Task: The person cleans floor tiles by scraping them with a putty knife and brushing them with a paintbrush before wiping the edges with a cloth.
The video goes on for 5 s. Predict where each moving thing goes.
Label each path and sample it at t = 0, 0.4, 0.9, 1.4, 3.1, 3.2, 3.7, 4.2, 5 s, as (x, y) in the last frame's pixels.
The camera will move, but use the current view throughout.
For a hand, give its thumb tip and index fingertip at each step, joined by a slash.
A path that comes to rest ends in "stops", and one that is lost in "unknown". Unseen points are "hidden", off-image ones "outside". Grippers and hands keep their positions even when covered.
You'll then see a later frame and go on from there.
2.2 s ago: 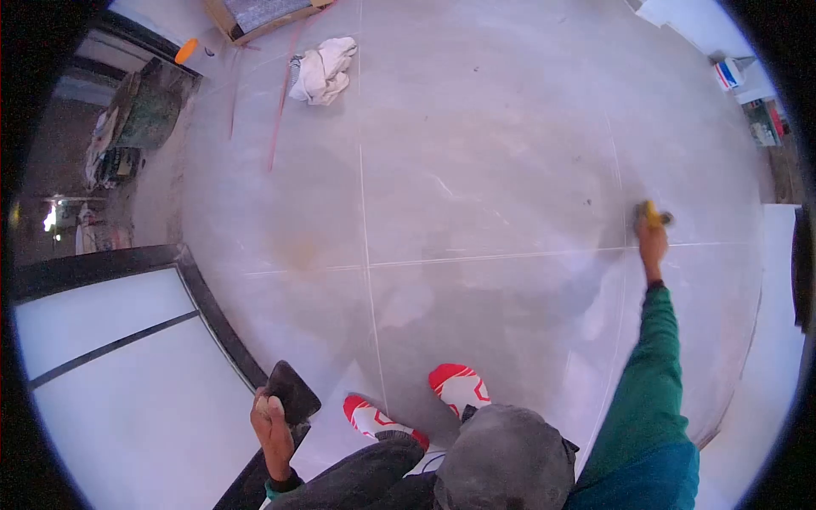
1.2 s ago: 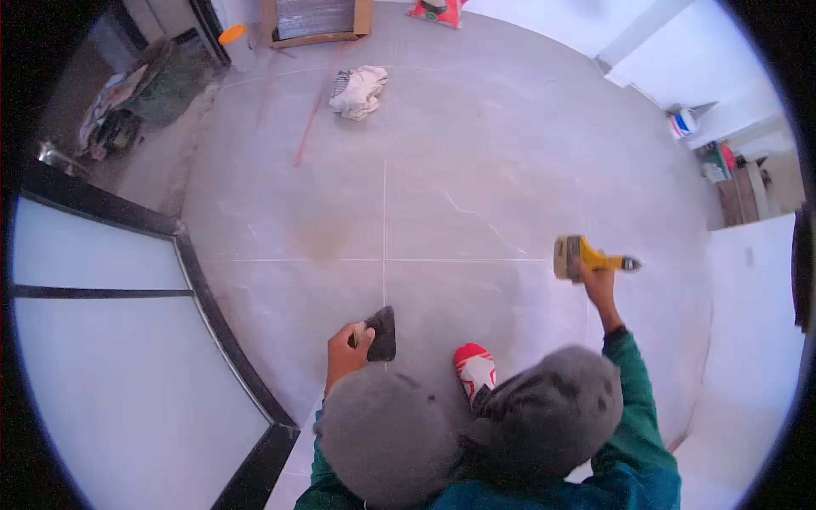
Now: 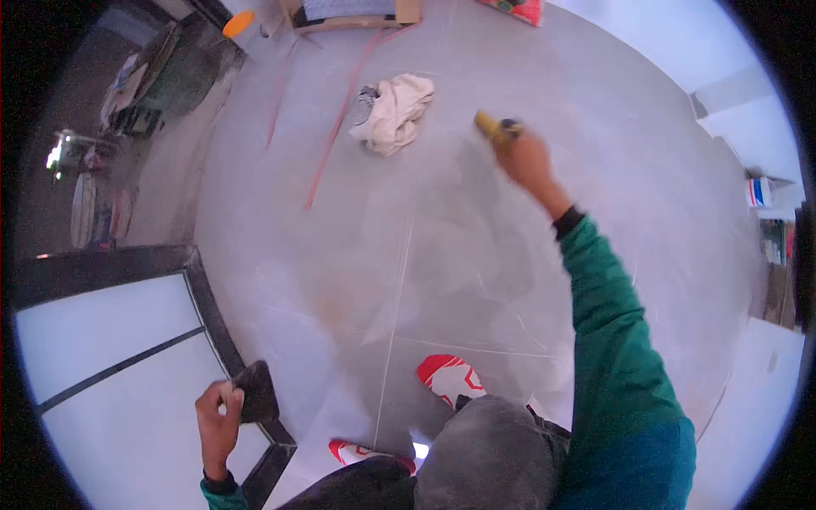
yellow-handled paintbrush: (495, 129) (430, 168) (603, 154) (406, 103) (650, 252) (579, 226) (458, 261) (220, 192) (218, 232)
dark-bladed putty knife: (250, 393) (252, 425) (249, 429) (237, 433) (223, 446) (219, 440) (242, 489) (260, 509) outside
crumpled white cloth: (393, 113) (393, 113) (393, 113) (392, 93) (398, 69) stops
left hand: (238, 391)/(233, 402) (242, 423)/(237, 439) (236, 429)/(233, 432) (227, 433)/(225, 439) (205, 451)/(203, 452) (200, 443)/(200, 446) (229, 495)/(227, 493) outside outside
right hand: (494, 143)/(501, 138) (439, 162)/(440, 149) (591, 163)/(595, 151) (415, 119)/(413, 109) (640, 250)/(644, 246) (556, 239)/(566, 239) (450, 285)/(430, 274) (226, 189)/(223, 177) (229, 251)/(225, 236)

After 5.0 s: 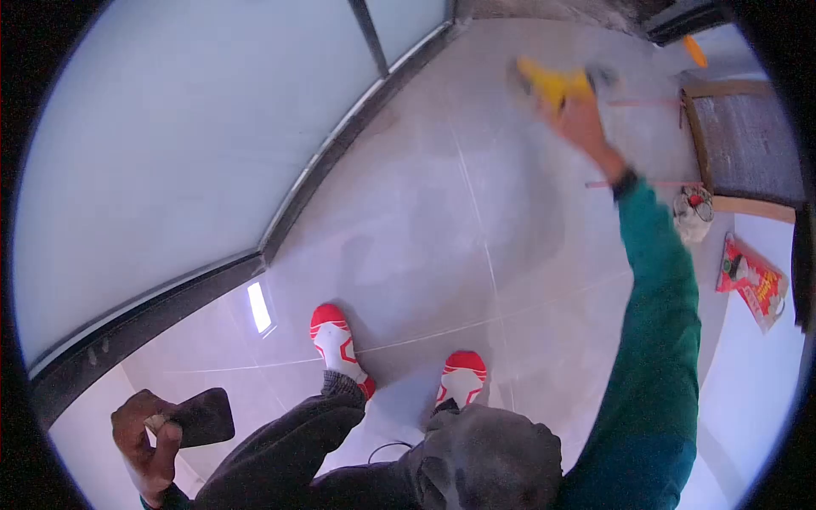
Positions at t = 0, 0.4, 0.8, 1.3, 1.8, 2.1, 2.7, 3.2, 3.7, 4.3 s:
yellow-handled paintbrush: (556, 83) (489, 119) (358, 296) (503, 193) (531, 248) (516, 153) (609, 300) (543, 385) (635, 196) (602, 348)
dark-bladed putty knife: (199, 418) (192, 404) (203, 406) (229, 382) (349, 354) (352, 353) (353, 300) (464, 247) (545, 322) (567, 70)
left hand: (172, 428)/(159, 411) (166, 414)/(149, 396) (177, 414)/(165, 396) (207, 391)/(199, 376) (339, 355)/(338, 344) (348, 349)/(340, 335) (378, 292)/(355, 287) (471, 240)/(450, 235) (543, 342)/(552, 328) (570, 83)/(568, 69)
right hand: (538, 100)/(546, 88) (491, 130)/(490, 115) (377, 293)/(375, 280) (480, 215)/(487, 192) (518, 260)/(507, 235) (514, 185)/(516, 164) (593, 299)/(600, 285) (544, 387)/(545, 373) (617, 215)/(625, 207) (593, 341)/(610, 346)

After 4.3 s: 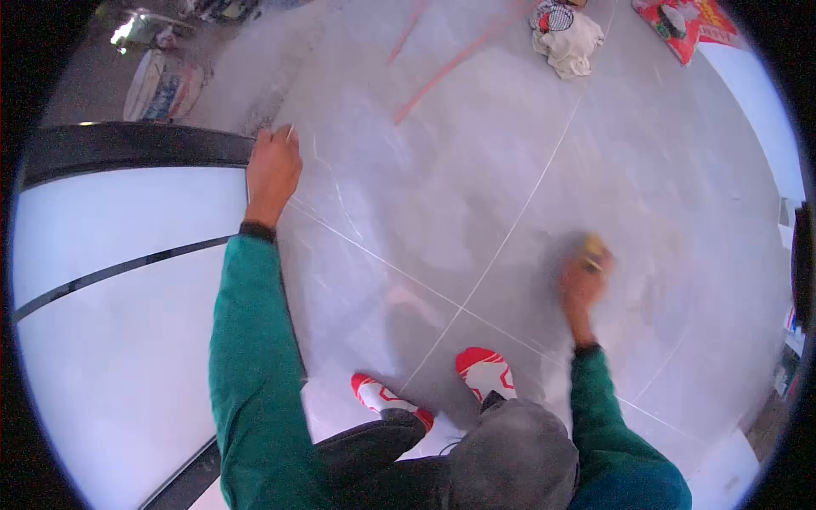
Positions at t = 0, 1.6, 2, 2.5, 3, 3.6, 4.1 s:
yellow-handled paintbrush: (593, 252) outside (381, 67) (255, 45) (225, 98) (233, 58) (252, 79)
dark-bladed putty knife: (288, 135) (255, 253) (248, 283) (238, 302) (226, 318) (227, 317) (236, 340)
left hand: (297, 139)/(291, 130) (245, 244)/(250, 238) (236, 279)/(239, 267) (228, 303)/(230, 288) (218, 322)/(219, 305) (217, 321)/(219, 305) (225, 345)/(224, 329)
right hand: (576, 254)/(600, 242) (364, 15)/(368, 10) (470, 111)/(450, 109) (311, 50)/(313, 39) (277, 111)/(286, 101) (287, 58)/(285, 50) (312, 94)/(317, 84)

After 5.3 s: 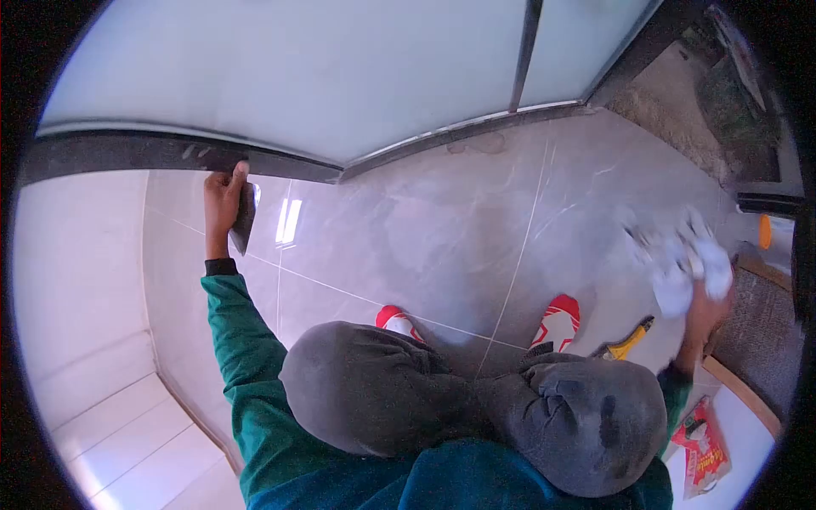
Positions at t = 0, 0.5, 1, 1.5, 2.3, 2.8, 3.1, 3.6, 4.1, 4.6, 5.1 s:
dark-bladed putty knife: (242, 214) (246, 216) (250, 214) (252, 214) (257, 212) stops
crumpled white cloth: (678, 261) (534, 147) (442, 177) (518, 141) (495, 165) (394, 193) (436, 179) (493, 161) (450, 182) (388, 219) (405, 173)
right hand: (695, 272)/(718, 259) (534, 152)/(548, 129) (426, 191)/(423, 167) (532, 144)/(539, 118) (472, 160)/(481, 142) (394, 199)/(377, 193) (429, 187)/(413, 173) (479, 168)/(486, 142) (442, 185)/(452, 152) (404, 237)/(392, 219) (435, 190)/(419, 175)

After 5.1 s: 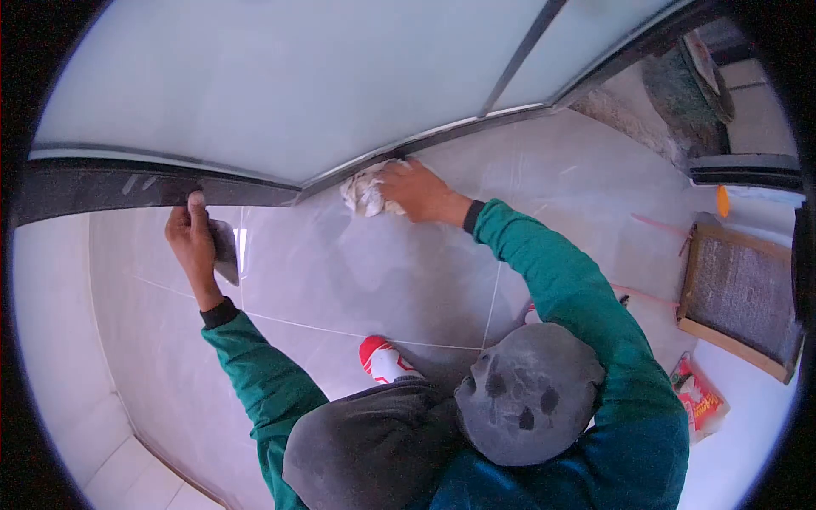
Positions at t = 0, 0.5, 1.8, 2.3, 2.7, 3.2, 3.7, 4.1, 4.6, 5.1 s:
yellow-handled paintbrush: (622, 303) (622, 303) (622, 303) (335, 295) (540, 149) (568, 140) (537, 146) (517, 225) (620, 167) (632, 191)
dark-bladed putty knife: (223, 250) (223, 248) (242, 255) (242, 257) (240, 259) (229, 266) (233, 270) (360, 270) (464, 201) (494, 146)
crumpled white cloth: (372, 190) (666, 202) (656, 333) stops
left hand: (195, 190)/(200, 218) (190, 193)/(200, 218) (215, 195)/(216, 227) (215, 196)/(221, 220) (213, 202)/(219, 229) (204, 201)/(213, 231) (206, 200)/(214, 235) (362, 236)/(371, 259) (464, 190)/(451, 195) (491, 157)/(490, 147)
right hand: (406, 205)/(389, 191) (664, 224)/(677, 204) (622, 286)/(633, 259) (348, 306)/(342, 291) (519, 163)/(525, 161) (546, 152)/(551, 142) (503, 164)/(510, 160) (509, 226)/(505, 214) (587, 173)/(591, 155) (604, 199)/(608, 179)

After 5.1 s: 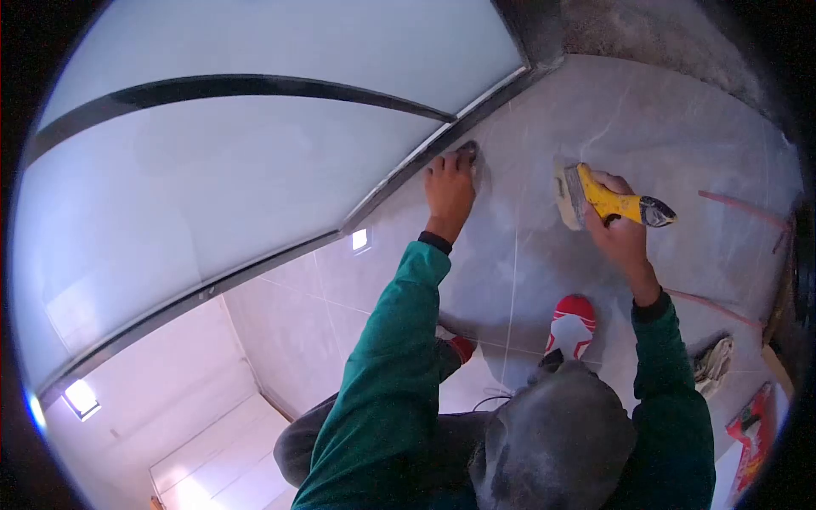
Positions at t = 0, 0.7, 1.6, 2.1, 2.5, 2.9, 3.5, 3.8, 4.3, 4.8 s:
yellow-handled paintbrush: (606, 201) (568, 129) (633, 280) (497, 299) (693, 65) (730, 235) (659, 313) (524, 256) (719, 362) (694, 402)
dark-bladed putty knife: (465, 156) (376, 271) (354, 326) (416, 282) (504, 265) (520, 229) (551, 205) (664, 94) (639, 278) (695, 323)
left hand: (463, 170)/(462, 158) (370, 279)/(366, 277) (349, 330)/(341, 317) (405, 282)/(393, 268) (491, 288)/(515, 275) (519, 239)/(540, 232) (550, 227)/(567, 220) (669, 102)/(664, 89) (639, 267)/(647, 261) (711, 331)/(714, 310)
right hand: (591, 203)/(596, 173) (555, 142)/(554, 127) (648, 241)/(645, 223) (522, 290)/(522, 280) (678, 57)/(688, 57) (711, 227)/(715, 222) (637, 312)/(643, 290) (540, 255)/(536, 248) (715, 349)/(724, 339) (692, 401)/(695, 390)

